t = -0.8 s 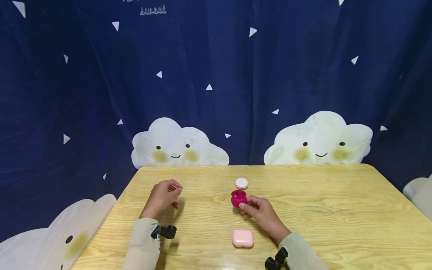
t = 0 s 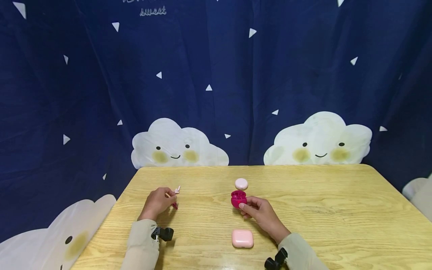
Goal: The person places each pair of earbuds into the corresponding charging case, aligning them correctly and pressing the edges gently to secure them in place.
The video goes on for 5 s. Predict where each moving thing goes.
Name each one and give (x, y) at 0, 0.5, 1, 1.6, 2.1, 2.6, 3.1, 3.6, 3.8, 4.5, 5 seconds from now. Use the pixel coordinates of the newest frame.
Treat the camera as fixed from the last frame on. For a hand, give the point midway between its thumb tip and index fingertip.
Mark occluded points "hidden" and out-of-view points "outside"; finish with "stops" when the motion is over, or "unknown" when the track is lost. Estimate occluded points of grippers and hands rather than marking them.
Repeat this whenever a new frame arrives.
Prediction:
magenta earbud: (175, 205) (176, 206) hidden hidden (187, 195) (201, 192) (219, 183) (233, 181) (234, 181) (235, 184) (239, 188)
left hand: (177, 198) (178, 202) (178, 205) (181, 202) (191, 195) (205, 191) (221, 184) (235, 181) (237, 182) (237, 185) (240, 188)

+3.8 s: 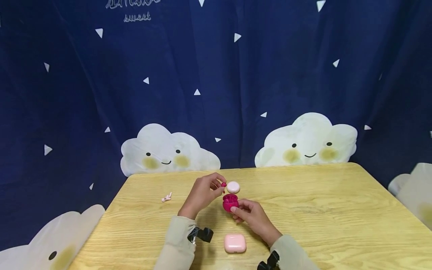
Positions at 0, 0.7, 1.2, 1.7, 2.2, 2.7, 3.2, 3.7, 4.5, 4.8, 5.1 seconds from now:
magenta earbud: (223, 185) (224, 188) (229, 192) (231, 196) hidden hidden hidden hidden hidden hidden hidden
left hand: (227, 186) (227, 189) (230, 192) (233, 194) (235, 196) (234, 198) (235, 200) (232, 199) (229, 194) (227, 197) (226, 198)

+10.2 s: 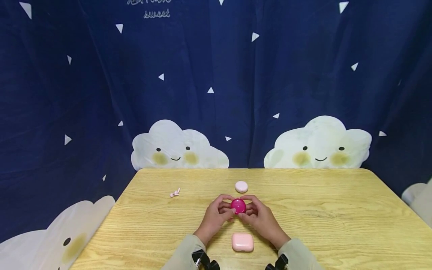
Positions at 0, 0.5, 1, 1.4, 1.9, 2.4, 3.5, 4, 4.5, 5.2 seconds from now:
left hand: (237, 205) (238, 208) (239, 209) (239, 208) (238, 209) (238, 209) (229, 185) stops
right hand: (241, 206) (242, 208) (242, 209) (243, 209) (244, 209) (244, 208) (254, 187) (254, 182) stops

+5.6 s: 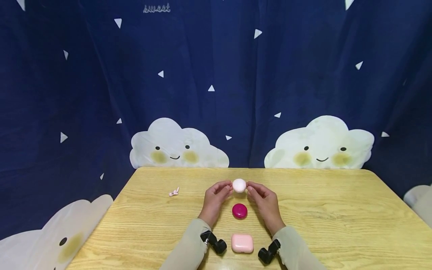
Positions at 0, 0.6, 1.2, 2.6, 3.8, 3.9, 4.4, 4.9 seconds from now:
right hand: (249, 185) (247, 188) (245, 189) (244, 188) (245, 187) (246, 187) (244, 192) (243, 192)

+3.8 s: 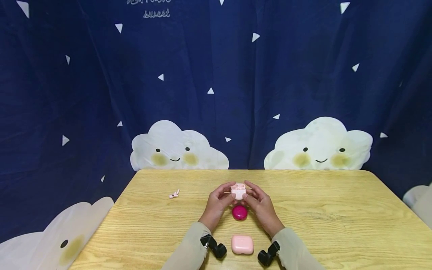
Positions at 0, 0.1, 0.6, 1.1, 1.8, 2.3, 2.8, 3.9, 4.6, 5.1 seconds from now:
left hand: (237, 189) (237, 189) (238, 189) (238, 189) (232, 185) (200, 174) (173, 171) (173, 197) stops

